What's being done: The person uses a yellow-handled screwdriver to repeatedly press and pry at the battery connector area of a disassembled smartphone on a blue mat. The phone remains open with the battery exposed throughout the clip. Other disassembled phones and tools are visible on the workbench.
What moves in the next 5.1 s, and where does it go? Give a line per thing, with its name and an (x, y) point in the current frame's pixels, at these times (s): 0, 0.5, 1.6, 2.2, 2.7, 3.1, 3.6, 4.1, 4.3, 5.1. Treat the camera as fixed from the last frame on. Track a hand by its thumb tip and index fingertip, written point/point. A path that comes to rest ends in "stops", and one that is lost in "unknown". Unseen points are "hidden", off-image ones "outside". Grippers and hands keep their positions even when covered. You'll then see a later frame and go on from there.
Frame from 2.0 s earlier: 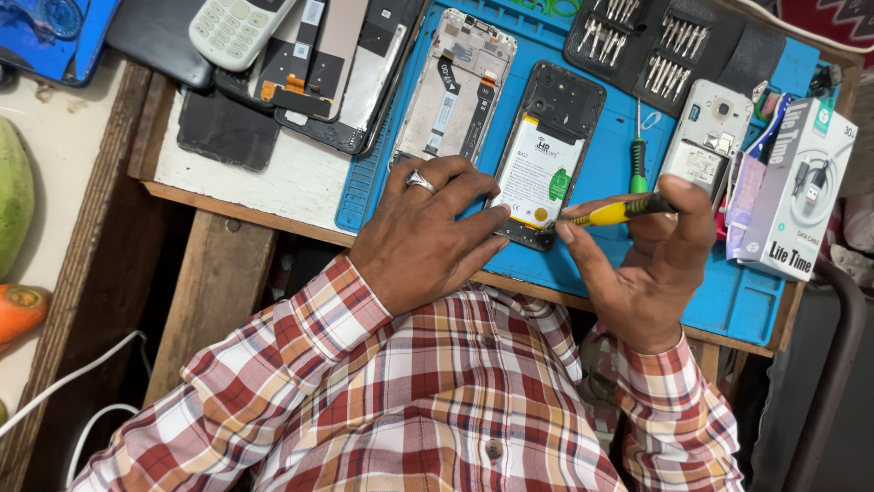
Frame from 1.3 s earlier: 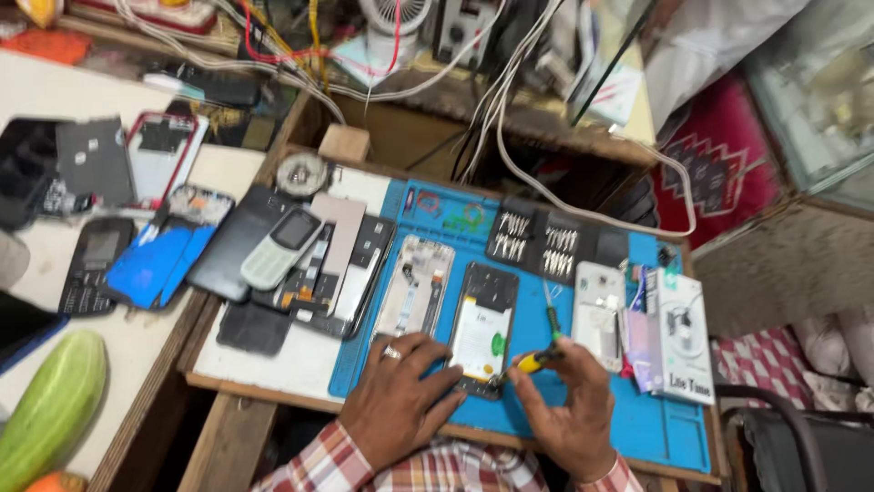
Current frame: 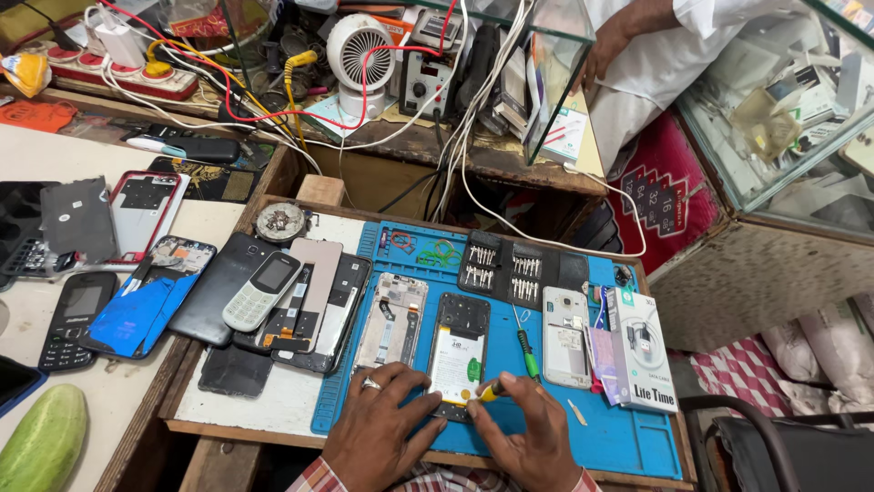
yellow and black screwdriver: (490, 392) (490, 391) (505, 382) (514, 349) (503, 378) (506, 373) (499, 379) (485, 381) stops
left hand: (440, 428)/(434, 400) (439, 428)/(433, 401) (446, 424)/(440, 396) (449, 397)/(444, 372) (447, 416)/(441, 392) (444, 412)/(440, 387) (440, 414)/(435, 389) stops
right hand: (476, 412)/(508, 370) (478, 411)/(507, 366) (482, 404)/(526, 356) (495, 373)/(538, 318) (490, 398)/(519, 353) (487, 397)/(530, 351) (482, 399)/(521, 354) (468, 397)/(504, 362) (464, 399)/(503, 363) (472, 395)/(500, 353)

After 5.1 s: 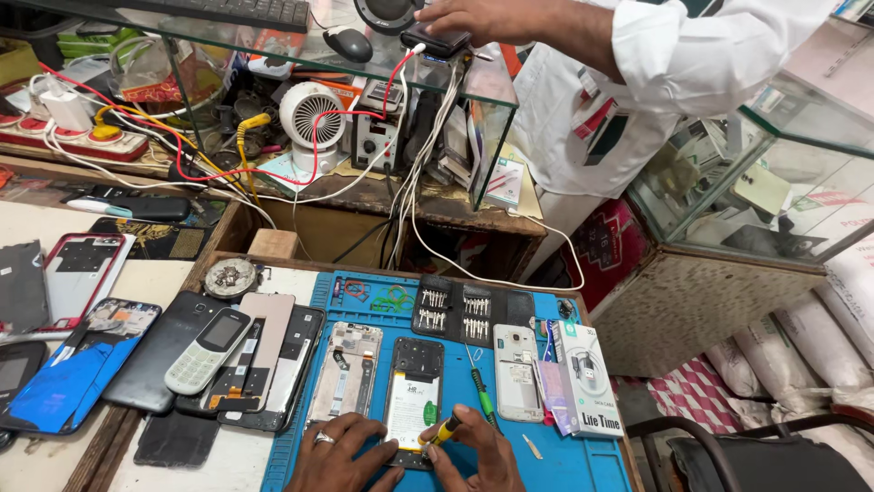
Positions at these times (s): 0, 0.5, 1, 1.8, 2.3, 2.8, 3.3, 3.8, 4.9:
yellow and black screwdriver: (444, 433) (441, 436) (437, 441) (445, 444) (443, 442) (442, 447) (445, 434) (446, 435) (454, 416)
left hand: (395, 477)/(392, 448) (365, 323)/(372, 330) (439, 233)/(442, 242) (385, 293)/(394, 296) (396, 375)/(389, 389) (385, 441)/(375, 438) (385, 445)/(375, 440) (385, 443)/(375, 448) (389, 419)/(380, 406)
right hand: (431, 450)/(454, 403) (428, 451)/(456, 406) (425, 457)/(450, 410) (431, 461)/(459, 417) (428, 459)/(457, 414) (422, 458)/(456, 425) (428, 457)/(459, 409) (430, 461)/(464, 408) (440, 435)/(473, 392)

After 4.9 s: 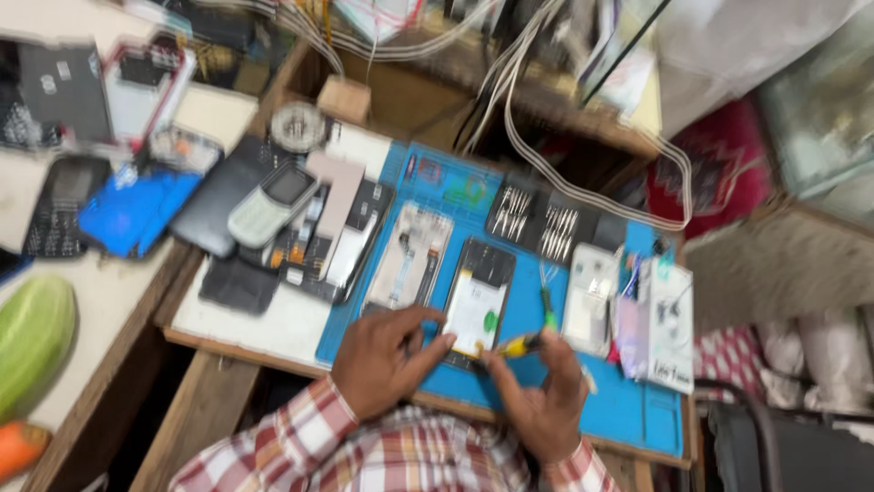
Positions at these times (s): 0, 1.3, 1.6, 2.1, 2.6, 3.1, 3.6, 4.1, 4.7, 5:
yellow and black screwdriver: (516, 347) (494, 380) (502, 380) (499, 382) (503, 379) (508, 386) stops
left hand: (450, 335)/(441, 319) (483, 390)/(486, 372) (485, 396)/(499, 367) (490, 393)/(504, 365) (495, 398)/(503, 373) (494, 398)/(503, 373) (499, 397)/(503, 372) (498, 397)/(502, 370) (492, 393)/(499, 377) (495, 398)/(495, 374)
right hand: (494, 360)/(548, 330) (485, 396)/(524, 372) (485, 395)/(532, 373) (474, 404)/(524, 380) (469, 406)/(531, 378) (471, 419)/(537, 384) (472, 418)/(541, 380) (473, 422)/(541, 383) stops

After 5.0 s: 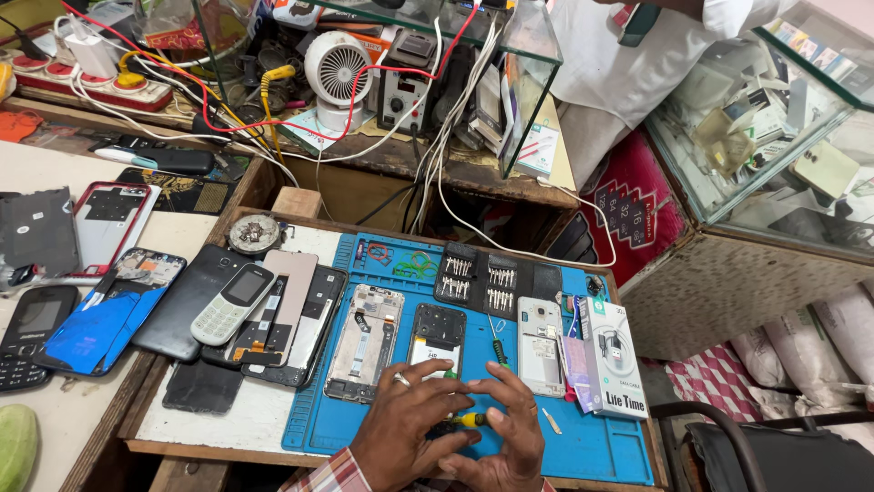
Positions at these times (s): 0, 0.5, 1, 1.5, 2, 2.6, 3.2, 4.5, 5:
yellow and black screwdriver: (470, 421) (463, 418) (550, 363) (505, 367) (503, 367) (506, 366) (499, 369) (497, 368) (491, 373)
left hand: (463, 436)/(461, 413) (462, 431)/(445, 411) (437, 396)/(439, 372) (439, 424)/(437, 391) (439, 420)/(436, 394) (439, 422)/(436, 397) (439, 424)/(435, 400) (440, 425)/(435, 399) (433, 427)/(430, 400)
right hand: (441, 465)/(491, 408) (445, 454)/(489, 409) (562, 362)/(592, 347) (511, 365)/(538, 342) (509, 365)/(536, 343) (513, 367)/(541, 345) (506, 369)/(532, 346) (495, 377)/(524, 344) (490, 383)/(519, 345)

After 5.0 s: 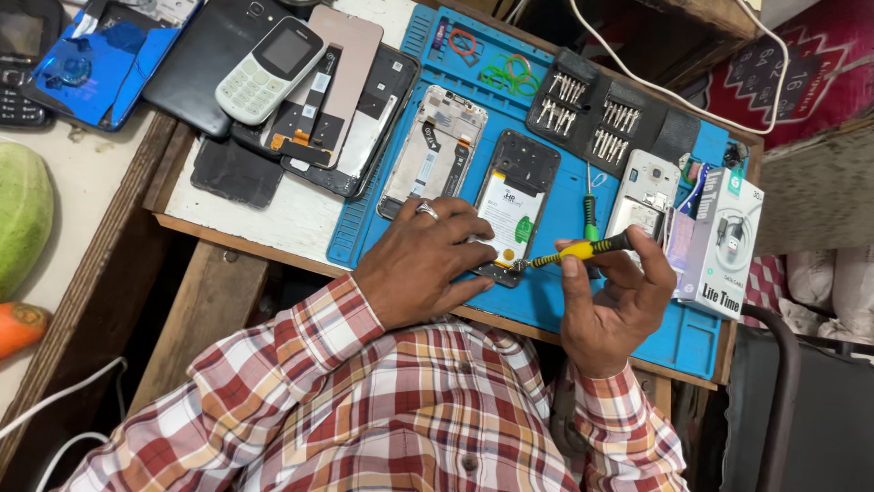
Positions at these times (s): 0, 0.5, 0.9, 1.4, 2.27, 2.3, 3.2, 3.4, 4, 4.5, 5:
left hand: (488, 291)/(489, 260) (494, 291)/(492, 260) (492, 290)/(493, 259) (493, 289)/(493, 260) (493, 290)/(493, 261) (493, 290)/(493, 261) (498, 290)/(497, 261) (503, 289)/(500, 270) (520, 297)/(489, 263) (475, 288)/(473, 258) (475, 287)/(474, 257)
right hand: (571, 261)/(632, 229) (581, 256)/(643, 229) (576, 257)/(635, 232) (555, 269)/(626, 233) (565, 259)/(634, 223) (564, 260)/(633, 223) (578, 255)/(652, 217) (573, 255)/(648, 215) (580, 259)/(655, 224) (552, 265)/(620, 227) (560, 258)/(631, 228)

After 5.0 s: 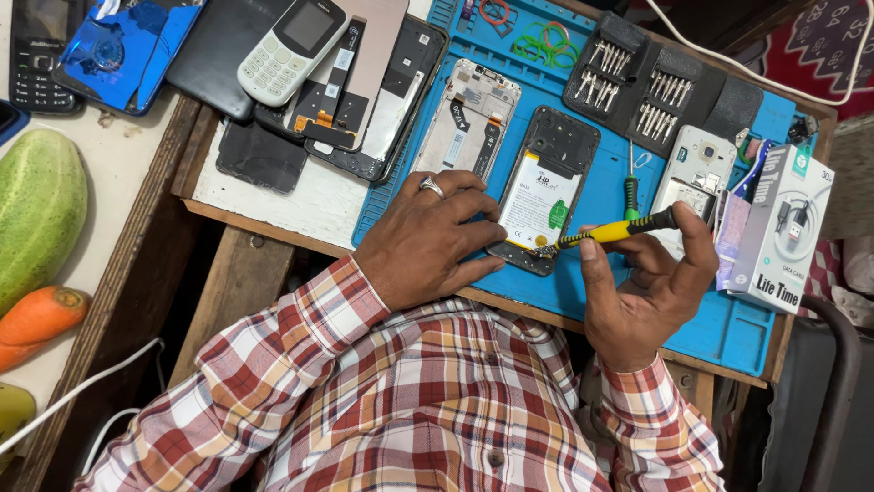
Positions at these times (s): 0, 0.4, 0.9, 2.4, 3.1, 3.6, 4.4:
yellow and black screwdriver: (609, 232) (605, 233) (640, 234) (623, 229) (586, 236) (572, 242) (572, 243)
right hand: (590, 243)/(674, 214) (589, 244)/(673, 212) (624, 244)/(711, 207) (605, 244)/(692, 214) (570, 249)/(651, 216) (544, 252)/(618, 226) (537, 251)/(623, 227)

